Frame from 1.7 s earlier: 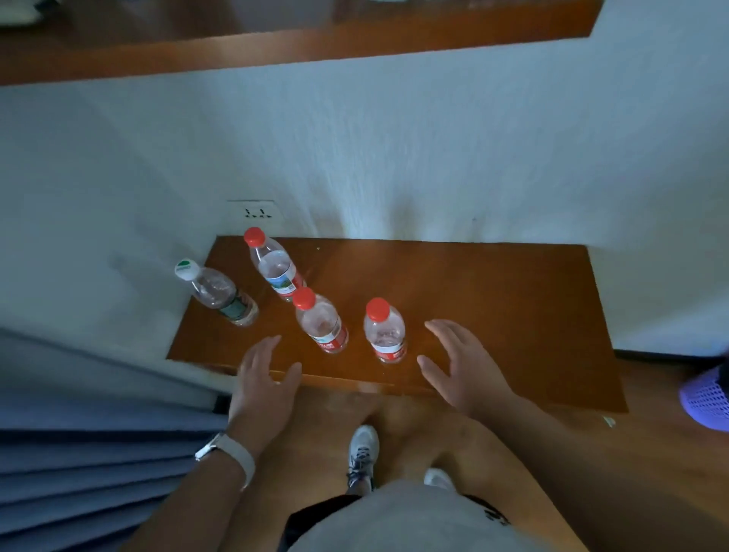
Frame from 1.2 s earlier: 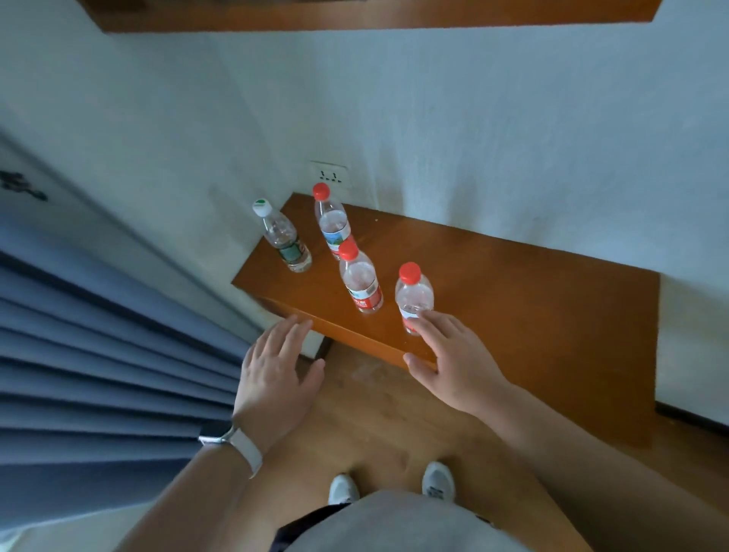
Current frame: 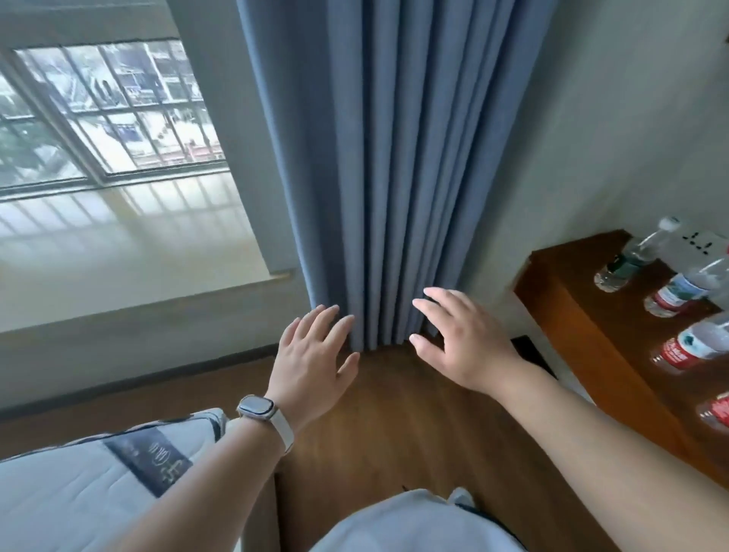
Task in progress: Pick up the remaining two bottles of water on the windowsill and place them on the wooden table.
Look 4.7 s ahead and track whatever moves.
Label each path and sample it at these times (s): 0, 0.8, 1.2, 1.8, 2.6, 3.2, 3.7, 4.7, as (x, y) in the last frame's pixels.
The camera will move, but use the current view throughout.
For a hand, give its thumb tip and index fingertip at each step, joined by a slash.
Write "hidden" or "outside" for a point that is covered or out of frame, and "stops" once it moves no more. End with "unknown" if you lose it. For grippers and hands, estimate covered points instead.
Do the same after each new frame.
left hand: (352, 356)/(345, 322) (269, 291)/(250, 277) (267, 243)/(244, 232) (154, 228)/(131, 219) outside outside outside outside
right hand: (415, 334)/(421, 305) (315, 274)/(307, 257) (307, 231)/(295, 222) (203, 205)/(192, 199) (13, 206)/(0, 201) outside outside outside

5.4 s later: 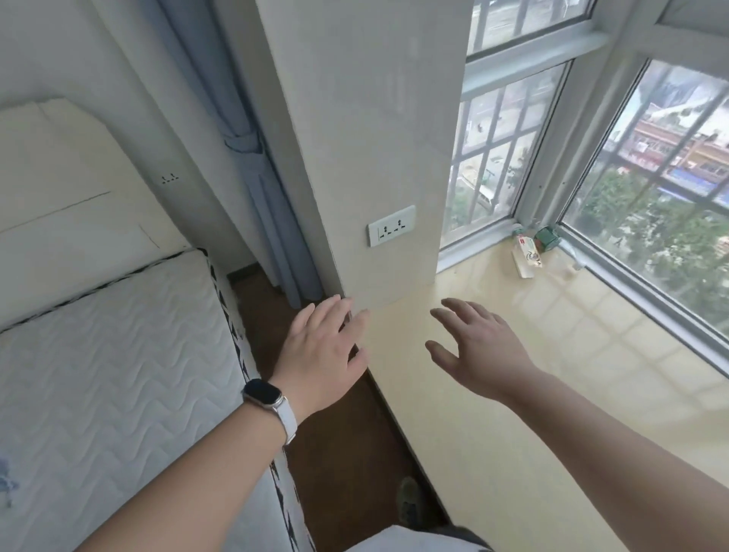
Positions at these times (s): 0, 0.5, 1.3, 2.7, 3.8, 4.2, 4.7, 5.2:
square tea bottle with white label: (527, 250) (527, 250) (527, 250) (525, 251) (541, 247) (540, 249) (565, 237) (613, 242)
white-capped bottle with green and orange label: (554, 242) (554, 242) (554, 242) (552, 246) (580, 281) (575, 293) (615, 280) (691, 316)
left hand: (361, 349)/(359, 317) (431, 268)/(431, 249) (511, 236)/(512, 230) (538, 254)/(519, 253) (549, 259)/(537, 240) (551, 261)/(537, 245) (575, 252)/(565, 231) (608, 266)/(624, 236)
right hand: (430, 347)/(436, 319) (495, 281)/(503, 267) (543, 242)/(556, 243) (557, 263)/(572, 258) (580, 276)/(589, 271) (560, 291)/(585, 285) (605, 274)/(633, 276) (684, 305)/outside

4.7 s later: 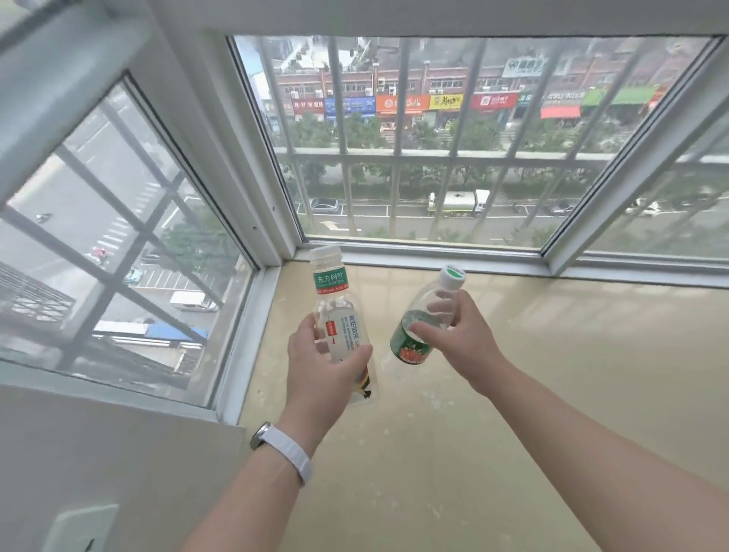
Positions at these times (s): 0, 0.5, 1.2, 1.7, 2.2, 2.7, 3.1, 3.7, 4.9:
square tea bottle with white label: (341, 327) (442, 408) hidden hidden hidden hidden hidden hidden hidden
white-capped bottle with green and orange label: (424, 322) outside hidden hidden hidden hidden hidden hidden hidden
left hand: (370, 347)/(332, 313) (481, 475)/(446, 385) unknown
right hand: (412, 326)/(433, 302) (670, 528)/(703, 436) unknown

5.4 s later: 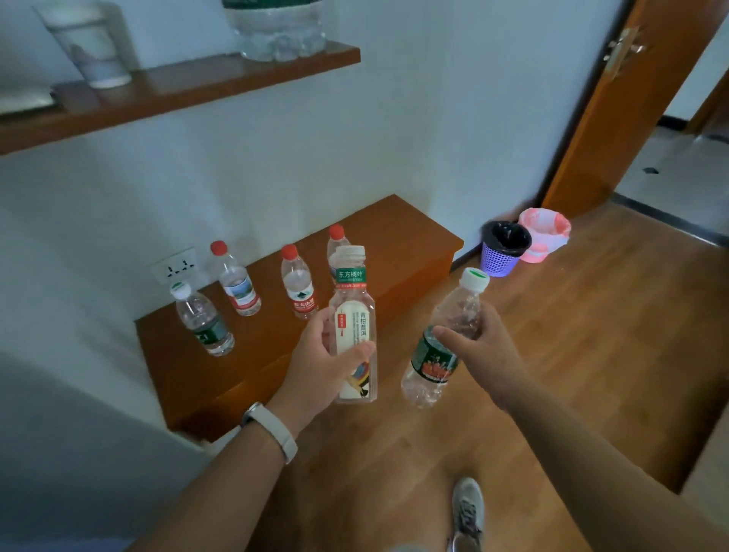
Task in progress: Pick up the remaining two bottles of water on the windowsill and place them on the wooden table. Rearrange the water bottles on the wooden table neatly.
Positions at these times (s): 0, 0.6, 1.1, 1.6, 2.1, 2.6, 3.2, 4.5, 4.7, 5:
square tea bottle with white label: (353, 328) (498, 228) (465, 193) (401, 159) (362, 170) (353, 188) (346, 200) stops
white-capped bottle with green and orange label: (443, 340) (576, 237) (533, 200) (450, 158) (400, 150) (381, 164) (376, 181) (368, 183) stops
left hand: (370, 338)/(343, 308) (516, 237)/(488, 219) (479, 200)/(458, 189) (412, 165)/(397, 155) (376, 173)/(355, 169) (367, 194)/(343, 187) (361, 206)/(341, 202) (364, 201)/(341, 197) (364, 198)/(339, 195) (372, 194)/(350, 189)
right hand: (436, 329)/(450, 305) (569, 228)/(576, 218) (528, 196)/(536, 187) (443, 155)/(450, 150) (390, 153)/(398, 148) (375, 175)/(378, 166) (382, 197)/(375, 183) (378, 199)/(377, 186) (389, 197)/(387, 187) (397, 196)/(390, 188)

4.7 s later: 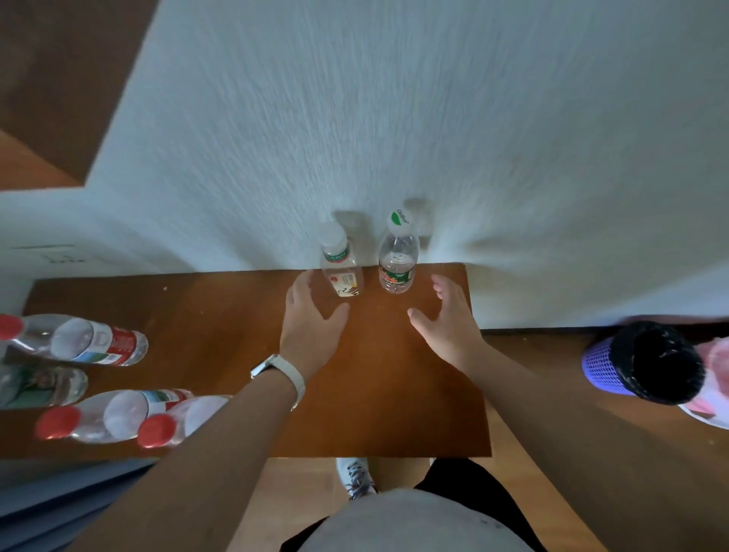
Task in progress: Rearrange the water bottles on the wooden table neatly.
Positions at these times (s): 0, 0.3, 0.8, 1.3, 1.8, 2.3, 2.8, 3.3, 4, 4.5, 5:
red-capped bottle with red and white label: (114, 414) (114, 414) (114, 414) (114, 414) (114, 414) (114, 414) (119, 417) (126, 397) (192, 303) (216, 258) (219, 257)
red-capped bottle with red and white label: (185, 421) (185, 421) (185, 421) (185, 421) (185, 421) (185, 421) (186, 431) (177, 415) (258, 310) (266, 260) (271, 257)
left hand: (345, 304)/(311, 271) (335, 331)/(311, 290) (291, 423)/(280, 369) (219, 516)/(190, 466) outside/(108, 514) (102, 489)/(92, 443) (143, 448)/(126, 398) (147, 425)/(134, 382) (214, 327)/(198, 297) (237, 268)/(221, 257) (240, 276)/(220, 253)
right hand: (409, 309)/(433, 276) (397, 344)/(409, 308) (316, 411)/(326, 355) (283, 496)/(275, 424) (235, 548)/(231, 468) (199, 477)/(222, 405) (174, 460)/(215, 397) (173, 426)/(183, 407) (248, 317)/(258, 310) (254, 267)/(269, 250) (253, 269)/(279, 243)

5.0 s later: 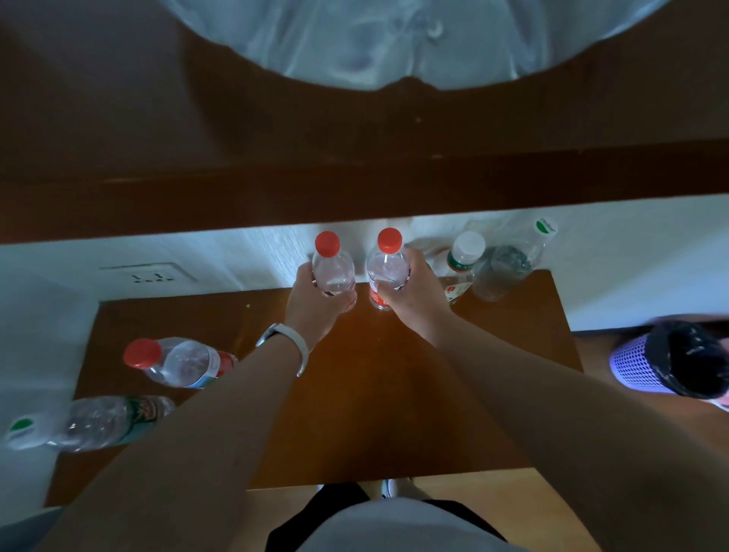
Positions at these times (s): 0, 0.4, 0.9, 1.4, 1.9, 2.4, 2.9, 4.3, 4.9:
white-capped bottle with green label: (97, 422) (97, 422) (97, 422) (97, 422) (97, 422) (97, 422) (98, 419) (214, 276) (214, 283)
red-capped bottle with blue picture label: (185, 363) (185, 363) (185, 363) (185, 363) (185, 363) (185, 363) (185, 363) (277, 276) (272, 278)
left hand: (356, 289)/(328, 266) (345, 301)/(308, 277) (316, 356)/(309, 314) (266, 391)/(262, 342) (156, 434)/(139, 384) (53, 502)/(20, 465) (115, 434)/(76, 408) (236, 279)/(212, 262) (223, 311)/(183, 275)
right hand: (373, 281)/(394, 254) (374, 300)/(405, 259) (397, 334)/(413, 290) (315, 399)/(330, 336) (213, 423)/(218, 360) (162, 422)/(165, 352) (154, 395)/(166, 345) (250, 290)/(271, 259) (249, 289)/(284, 248)

